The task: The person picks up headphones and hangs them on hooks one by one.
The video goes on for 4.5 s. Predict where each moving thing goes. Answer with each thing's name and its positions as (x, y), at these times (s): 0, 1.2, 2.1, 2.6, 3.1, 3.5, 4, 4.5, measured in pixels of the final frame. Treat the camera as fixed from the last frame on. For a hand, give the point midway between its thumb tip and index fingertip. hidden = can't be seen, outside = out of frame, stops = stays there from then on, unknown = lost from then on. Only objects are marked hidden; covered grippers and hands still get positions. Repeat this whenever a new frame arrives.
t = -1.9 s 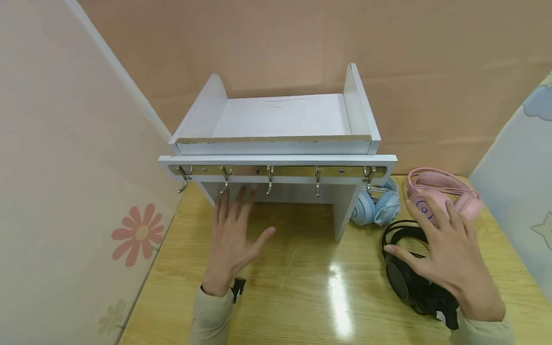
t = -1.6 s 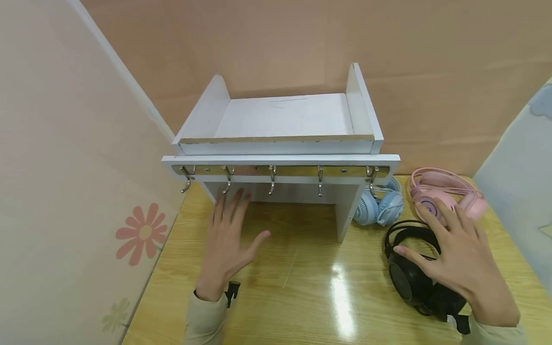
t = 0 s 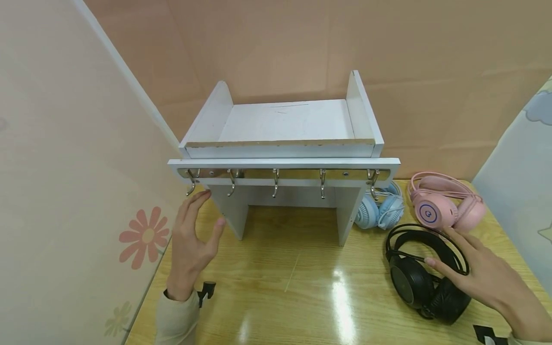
left hand: (218, 207) (187, 182) (184, 151) (189, 147) (187, 144) stops
right hand: (444, 243) (453, 248) (466, 255) unknown

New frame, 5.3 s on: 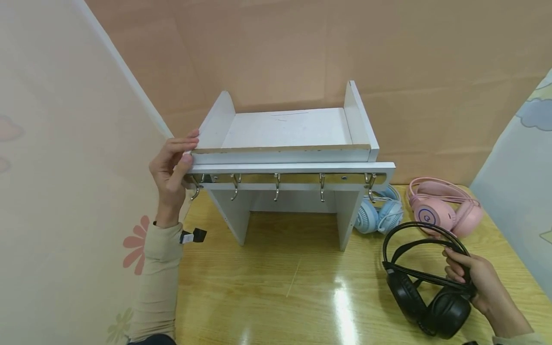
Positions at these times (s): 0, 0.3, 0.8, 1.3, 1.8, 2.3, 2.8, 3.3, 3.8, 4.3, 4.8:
black headphones: (428, 283) (428, 284) (429, 282) (428, 280) (424, 277) (421, 275) (416, 272) (411, 269) (405, 267) (398, 264) (394, 264)
right hand: (455, 252) (459, 256) (458, 260) (453, 259) (452, 259) (453, 262) (448, 262) (446, 260) (439, 256) (433, 255) (429, 254)

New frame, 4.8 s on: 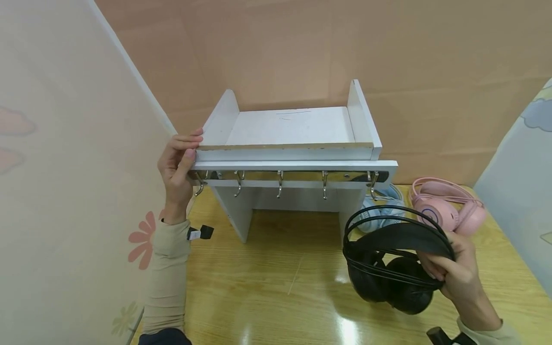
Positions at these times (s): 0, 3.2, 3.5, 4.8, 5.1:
black headphones: (395, 262) hidden hidden (325, 255) (318, 256)

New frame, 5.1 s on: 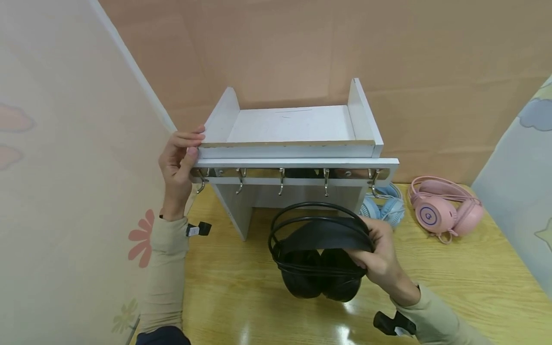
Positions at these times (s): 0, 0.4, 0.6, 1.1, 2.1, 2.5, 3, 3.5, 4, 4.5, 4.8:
black headphones: (320, 253) (316, 254) (315, 254) (307, 252) (296, 246) (289, 247) (284, 242) (276, 239) (266, 240) (256, 237) (252, 236)
right hand: (349, 248) (343, 247) (342, 246) (334, 242) (315, 231) (308, 231) (302, 228) (292, 226) (281, 226) (270, 225) (266, 223)

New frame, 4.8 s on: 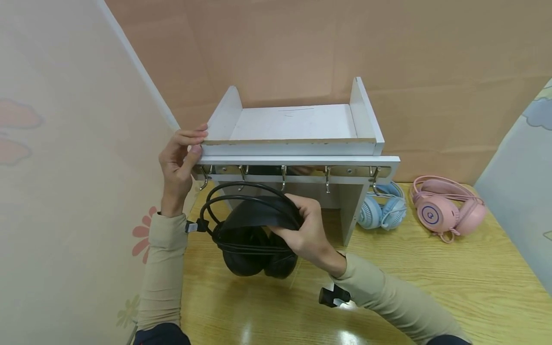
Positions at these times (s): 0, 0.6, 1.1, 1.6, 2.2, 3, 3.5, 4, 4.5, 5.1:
black headphones: (254, 232) (247, 231) (244, 228) (241, 229) (236, 229) (232, 228) (236, 225) (237, 222) (234, 223) (230, 223)
right hand: (268, 219) (260, 219) (254, 216) (248, 217) (240, 219) (236, 219) (237, 217) (238, 217) (234, 216) (231, 214)

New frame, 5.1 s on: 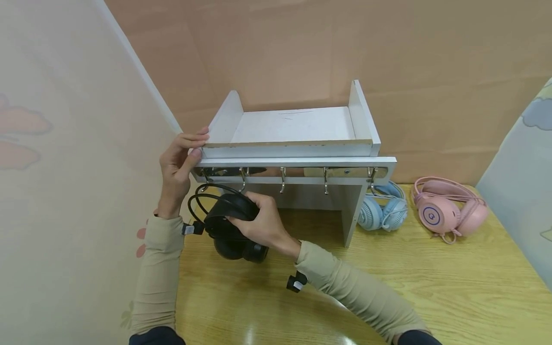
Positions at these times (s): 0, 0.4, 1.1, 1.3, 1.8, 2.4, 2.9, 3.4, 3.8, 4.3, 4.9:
right hand: (231, 215) (229, 215) (231, 214) (232, 213) (237, 212) (258, 212) (298, 214) (329, 215) (354, 213) (380, 203) (393, 190)

